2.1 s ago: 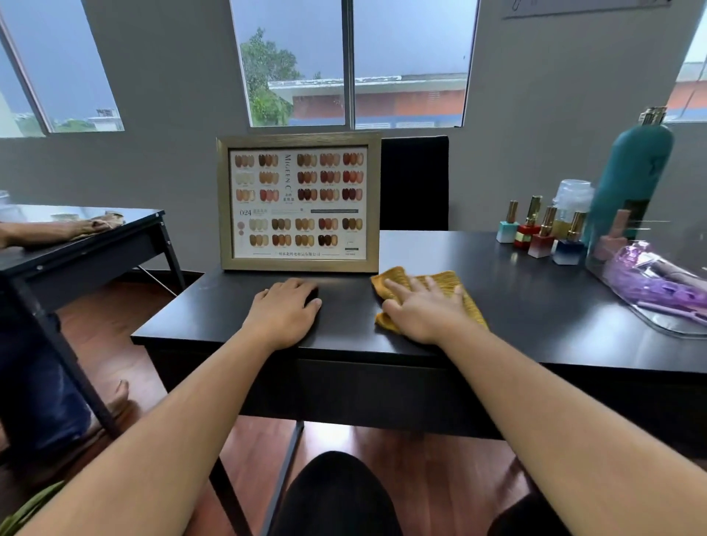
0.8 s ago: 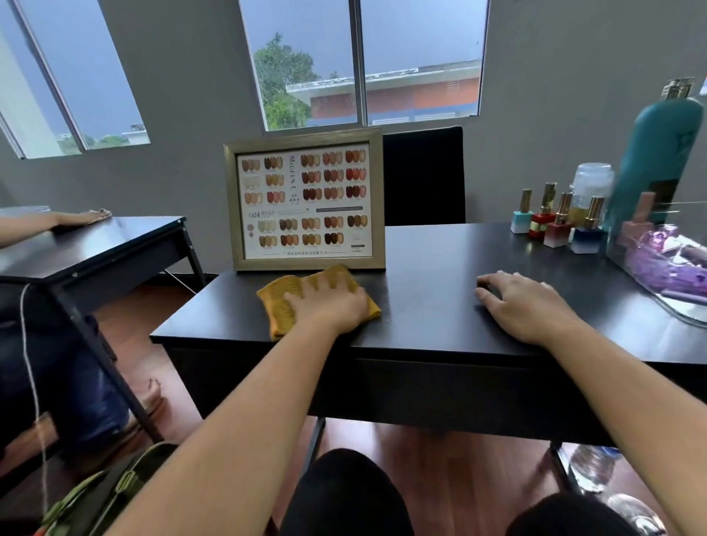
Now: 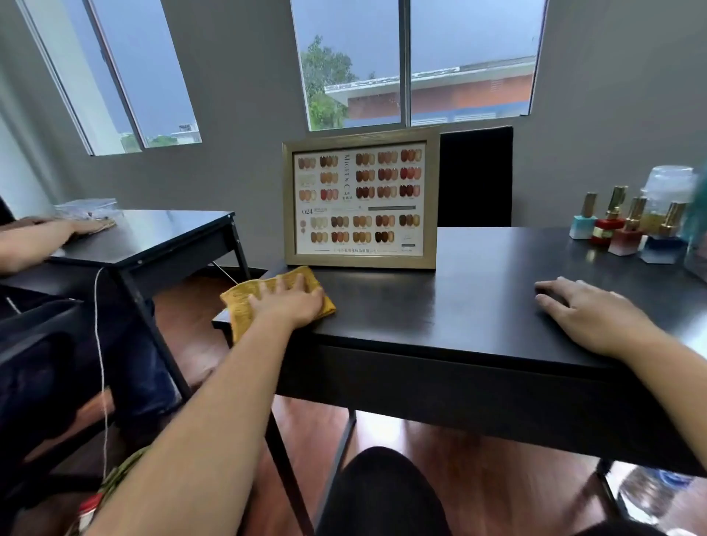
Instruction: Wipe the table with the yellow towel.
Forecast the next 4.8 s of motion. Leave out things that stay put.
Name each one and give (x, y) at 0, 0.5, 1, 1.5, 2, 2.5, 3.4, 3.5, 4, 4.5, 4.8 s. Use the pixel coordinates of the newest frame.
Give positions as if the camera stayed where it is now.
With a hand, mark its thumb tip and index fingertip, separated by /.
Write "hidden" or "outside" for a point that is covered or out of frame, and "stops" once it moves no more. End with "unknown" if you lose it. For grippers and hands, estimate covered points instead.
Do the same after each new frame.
yellow towel: (276, 303) (270, 315) (265, 291) (352, 315) (266, 300) (421, 313) (495, 314) (470, 312) (520, 291) (539, 314) (546, 284)
left hand: (319, 287)/(303, 273) (306, 305)/(307, 284) (283, 278)/(269, 266) (398, 309)/(392, 283) (304, 286)/(289, 272) (471, 313)/(458, 283) (487, 289)/(469, 263) (426, 277)/(411, 252) (386, 294)/(371, 273) stops
right hand: (536, 293)/(532, 280) (490, 289)/(490, 283) (477, 292)/(481, 277) (480, 291)/(482, 278) (482, 291)/(483, 280) (491, 282)/(487, 281) (522, 253)/(507, 251) (472, 261)/(464, 249) (486, 278)/(511, 262) (519, 313)/(498, 288) (501, 279)/(506, 261)

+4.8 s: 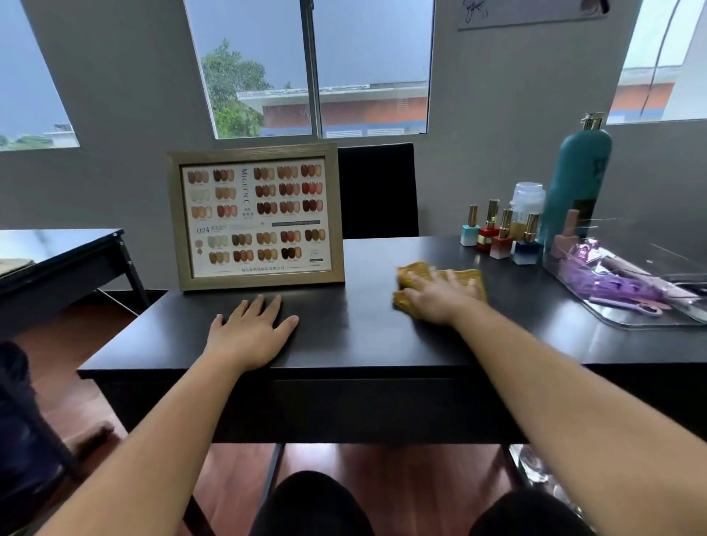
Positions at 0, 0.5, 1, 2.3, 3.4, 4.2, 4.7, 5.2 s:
yellow towel: (440, 291) (480, 318) (424, 320) (439, 302) (301, 331) (234, 335) (192, 335) (202, 342)
left hand: (293, 313)/(278, 292) (341, 305)/(321, 276) (370, 308)/(358, 287) (257, 314)/(254, 297) (343, 321)/(337, 295) (284, 327)/(290, 300) (250, 323)/(253, 300) (170, 323)/(137, 333)
right hand: (403, 289)/(407, 270) (460, 317)/(445, 294) (383, 321)/(379, 294) (398, 299)/(412, 277) (395, 297)/(384, 294) (305, 318)/(300, 297) (304, 327)/(300, 303) (252, 278)/(254, 263)

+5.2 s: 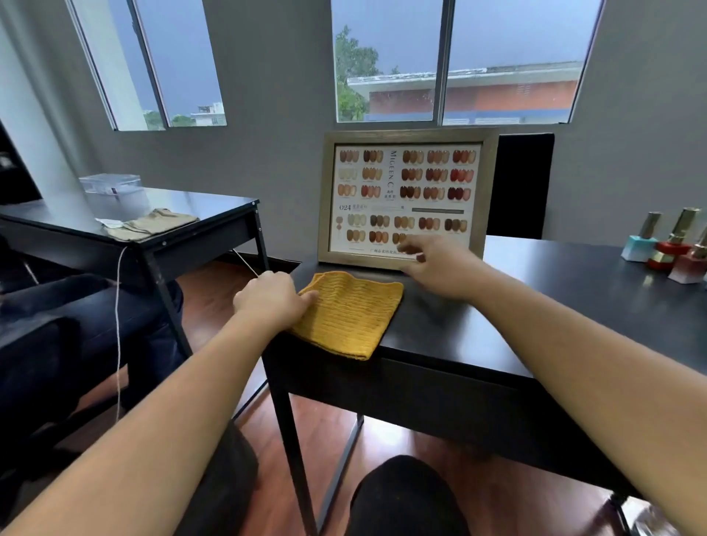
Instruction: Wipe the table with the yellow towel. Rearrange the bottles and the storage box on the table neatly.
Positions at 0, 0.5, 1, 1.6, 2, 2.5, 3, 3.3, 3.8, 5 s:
yellow towel: (345, 313) (337, 304) (330, 301) (333, 293) (340, 292) (340, 292) hidden hidden hidden hidden
left hand: (316, 290)/(285, 293) (305, 279)/(288, 286) (336, 283)/(325, 259) (333, 288)/(322, 265) (356, 263)/(344, 236) (664, 213)/(641, 170) outside outside outside outside
right hand: (400, 260)/(398, 245) (378, 281)/(373, 275) (339, 298)/(348, 273) (339, 299)/(350, 273) (386, 270)/(390, 243) outside outside outside outside outside

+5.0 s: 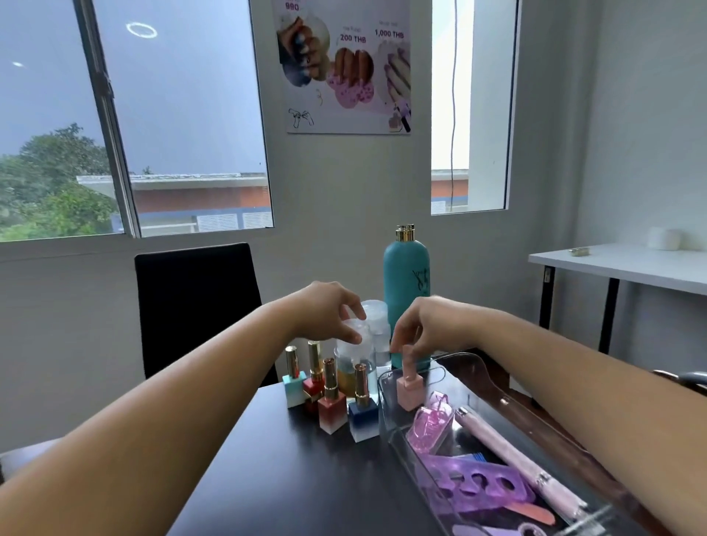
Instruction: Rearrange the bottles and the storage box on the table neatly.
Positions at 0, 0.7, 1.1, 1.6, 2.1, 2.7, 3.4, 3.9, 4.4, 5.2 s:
pump bottle with yellow liquid: (353, 356) (338, 344) (338, 344) (331, 340) stops
pink nail polish bottle: (410, 384) (430, 358) (428, 353) (428, 353) (428, 356) stops
dark blue nail polish bottle: (362, 411) (362, 411) (362, 411) (362, 411) (362, 414) (400, 378) (410, 361) (413, 361) (412, 361) hidden
dusty rose nail polish bottle: (333, 406) (333, 406) (333, 406) (333, 406) (330, 410) (335, 408) (392, 373) (394, 366) (388, 367) (388, 367)
left hand: (363, 339)/(367, 318) (350, 319)/(342, 303) (349, 322)/(343, 302) (335, 308)/(332, 297) (334, 378)/(330, 367) (337, 361)/(341, 363) (395, 334)/(389, 331) (388, 335)/(395, 329) (387, 323)/(388, 305) (296, 358)/(298, 348)
right hand: (401, 369)/(391, 355) (430, 338)/(423, 328) (428, 331)/(421, 325) (407, 321)/(406, 313) (347, 383)/(345, 373) (393, 351)/(390, 345) (411, 330)/(399, 326) (414, 328)/(402, 326) (412, 325)/(402, 314) (304, 347)/(301, 334)

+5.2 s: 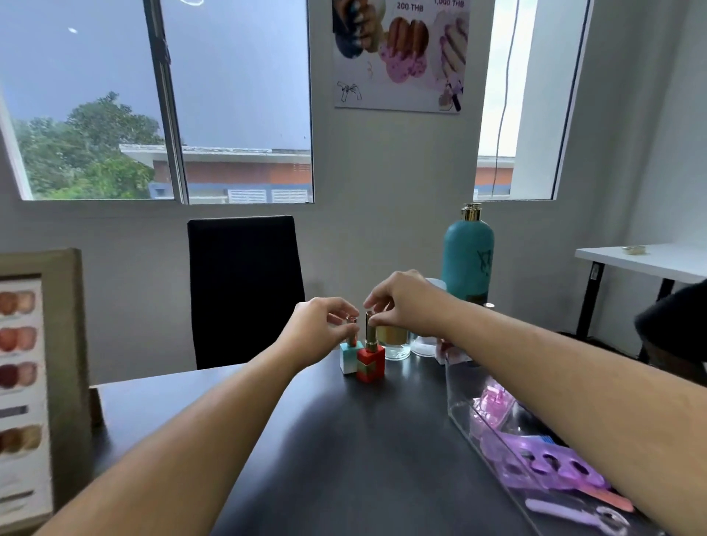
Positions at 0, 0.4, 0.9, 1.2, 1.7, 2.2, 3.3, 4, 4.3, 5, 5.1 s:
red nail polish bottle: (370, 357) (386, 360) (433, 354) (432, 350) stops
turquoise nail polish bottle: (350, 354) (361, 359) (411, 357) (413, 354) (411, 351) (417, 354) (415, 362) stops
pink nail brush: (493, 403) (493, 403) (493, 403) (493, 403) (493, 403) (493, 403) (459, 445) (461, 458) (496, 521) stops
purple toe separator: (541, 464) (541, 464) (541, 464) (541, 464) (541, 464) (541, 464) (541, 464) (541, 464) (541, 464) (486, 497) (487, 497)
left hand: (357, 327)/(358, 318) (362, 331)/(363, 325) (407, 329)/(410, 323) (412, 326)/(411, 317) (410, 323)/(411, 314) (421, 318)/(415, 316) (420, 416)/(405, 361) (421, 415)/(412, 356) (423, 418)/(413, 359) stops
right hand: (368, 316)/(363, 305) (389, 325)/(391, 317) (430, 319)/(432, 314) (425, 314)/(426, 308) (424, 311)/(426, 306) (462, 297)/(466, 287) (457, 440)/(434, 403) (449, 427)/(444, 392) (468, 396)/(480, 364) outside/(472, 478) (469, 531)/(478, 481)

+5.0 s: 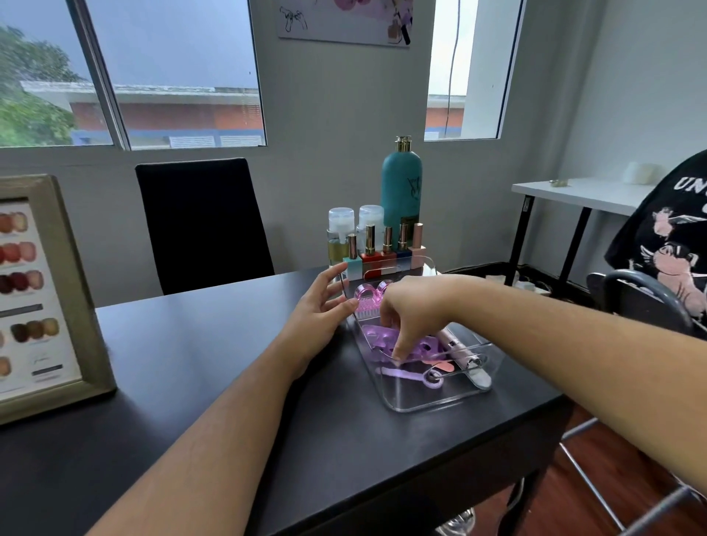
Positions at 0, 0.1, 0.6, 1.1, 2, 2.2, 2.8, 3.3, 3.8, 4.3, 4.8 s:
purple toe separator: (402, 346) (403, 346) (398, 341) (387, 340) (373, 334) stops
purple toe separator: hidden hidden hidden (412, 333) (412, 343) (412, 343) (404, 338) (399, 327) (406, 338) (393, 341) (392, 337)
right hand: (388, 362)/(393, 335) (386, 360)/(396, 336) (376, 340)/(404, 322) (385, 325)/(409, 316) (373, 345)/(373, 342) (367, 343)/(367, 340) (397, 325)/(395, 325) (385, 319)/(386, 320) (394, 331)/(397, 332) (378, 333)/(383, 326) (403, 359)/(405, 360)

